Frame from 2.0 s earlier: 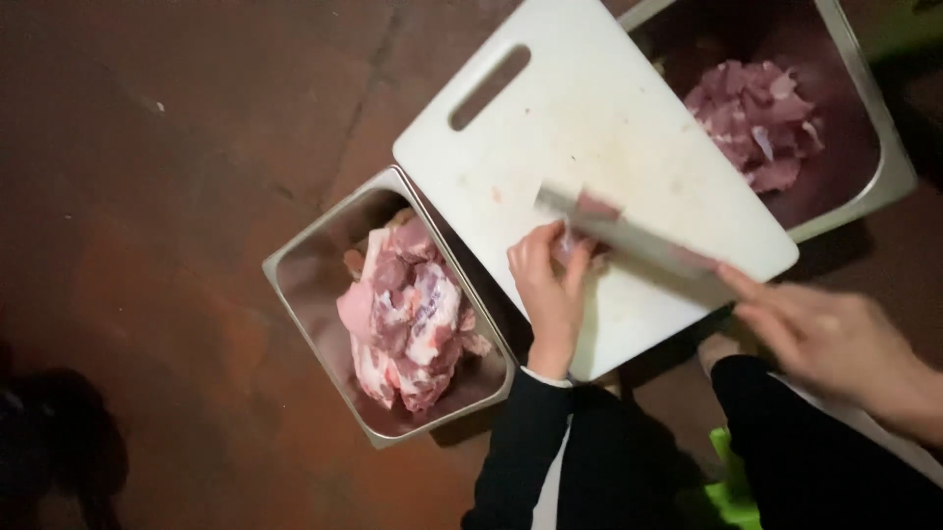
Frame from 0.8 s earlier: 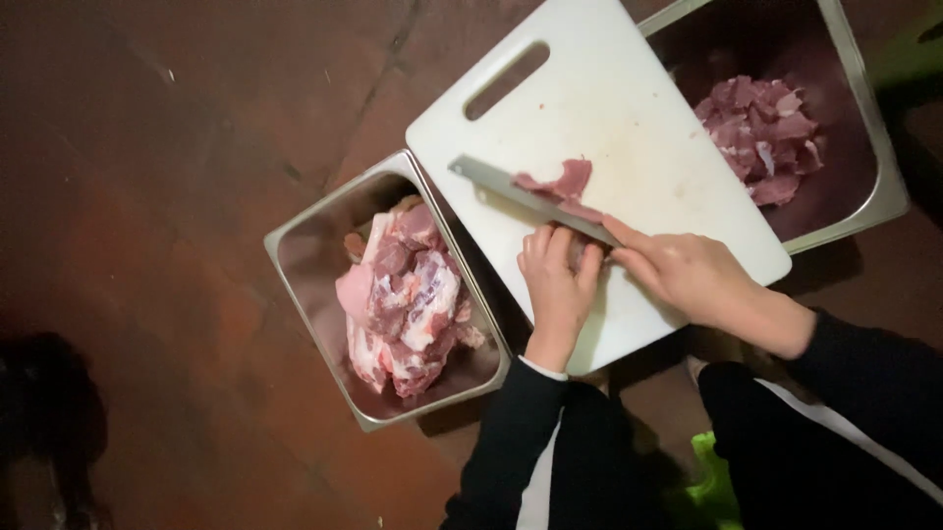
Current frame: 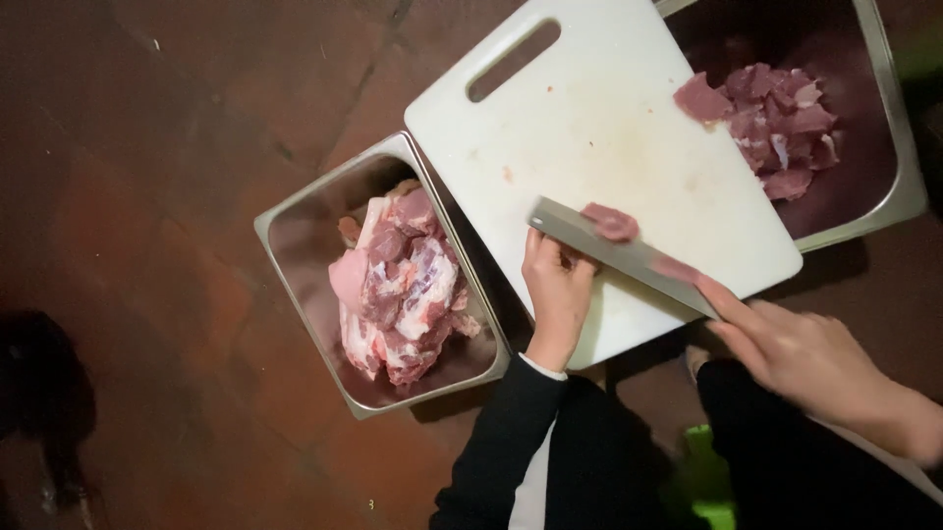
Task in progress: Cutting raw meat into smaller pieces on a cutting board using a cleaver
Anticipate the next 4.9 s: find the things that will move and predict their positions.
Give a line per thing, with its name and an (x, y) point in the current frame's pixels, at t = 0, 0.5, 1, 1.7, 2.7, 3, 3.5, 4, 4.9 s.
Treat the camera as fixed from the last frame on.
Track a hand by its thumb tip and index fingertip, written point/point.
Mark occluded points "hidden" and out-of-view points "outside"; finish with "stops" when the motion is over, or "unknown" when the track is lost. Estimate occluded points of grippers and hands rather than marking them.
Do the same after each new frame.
steel cleaver: (622, 256) (644, 253) (668, 178) (616, 253) (605, 198) (636, 235) (561, 236) (577, 225) (637, 267)
small chunk of raw meat: (575, 258) (579, 248) (594, 241) (567, 258) (585, 244) (582, 239) (565, 260) (572, 250) (557, 256)
thin slice of raw meat: (672, 268) (695, 269) (684, 265) (670, 261) (691, 262) (698, 262) (613, 244) (627, 234) (690, 281)
left hand: (593, 248)/(585, 225) (596, 242)/(588, 227) (604, 244)/(584, 236) (585, 251)/(577, 238) (591, 242)/(573, 225) (598, 249)/(567, 228) (577, 261)/(574, 243) (587, 243)/(580, 256) (578, 251)/(559, 228)
right hand: (719, 335)/(692, 273) (733, 333)/(698, 268) (757, 256)/(734, 219) (726, 325)/(698, 270) (710, 253)/(692, 251) (753, 323)/(732, 278) (657, 304)/(636, 248) (662, 300)/(644, 242) (747, 348)/(721, 288)

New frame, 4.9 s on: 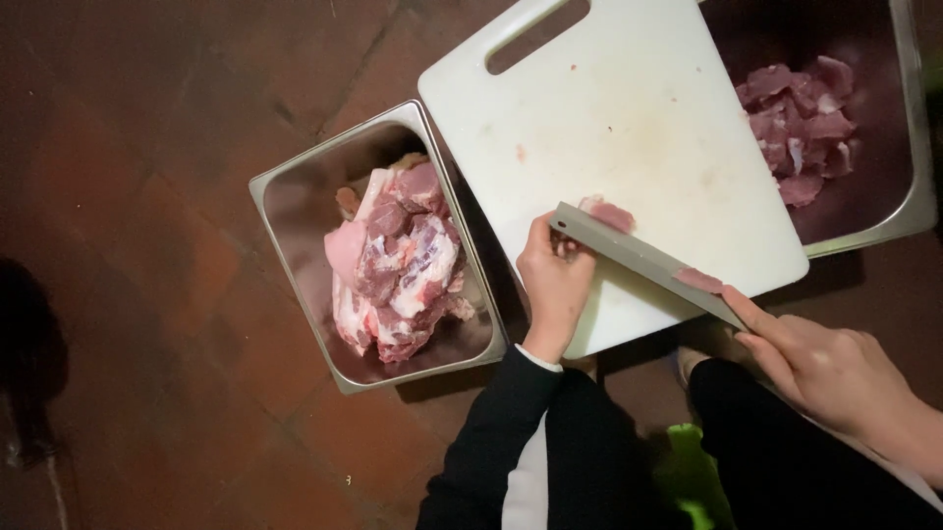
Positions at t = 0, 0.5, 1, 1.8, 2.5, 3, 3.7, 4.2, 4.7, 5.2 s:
steel cleaver: (645, 262) (576, 213) (551, 190) (624, 251) (577, 225) (597, 220) (626, 258) (546, 219) (803, 103) (833, 102)
small chunk of raw meat: (567, 244) (569, 235) (589, 233) (570, 246) hidden hidden hidden hidden (613, 225) (785, 150)
thin slice of raw meat: (698, 280) (629, 228) (604, 210) (677, 267) (627, 239) (649, 236) (678, 270) (594, 230) (721, 187) (888, 131)
left hand: (589, 240)/(573, 215) (579, 238)/(573, 232) (596, 233)/(591, 235) (586, 242)/(577, 238) (598, 252)/(611, 219) (584, 249)/(595, 249) (554, 255)/(558, 238) (553, 247)/(558, 248) (593, 241)/(612, 225) (768, 214)/(794, 159)
right hand: (749, 350)/(729, 289) (670, 291)/(653, 238) (625, 262)/(600, 205) (725, 332)/(704, 273) (667, 306)/(650, 246) (680, 302)/(660, 237) (726, 341)/(708, 281) (632, 292)/(616, 236) (856, 225)/(843, 281) (848, 249)/(902, 207)

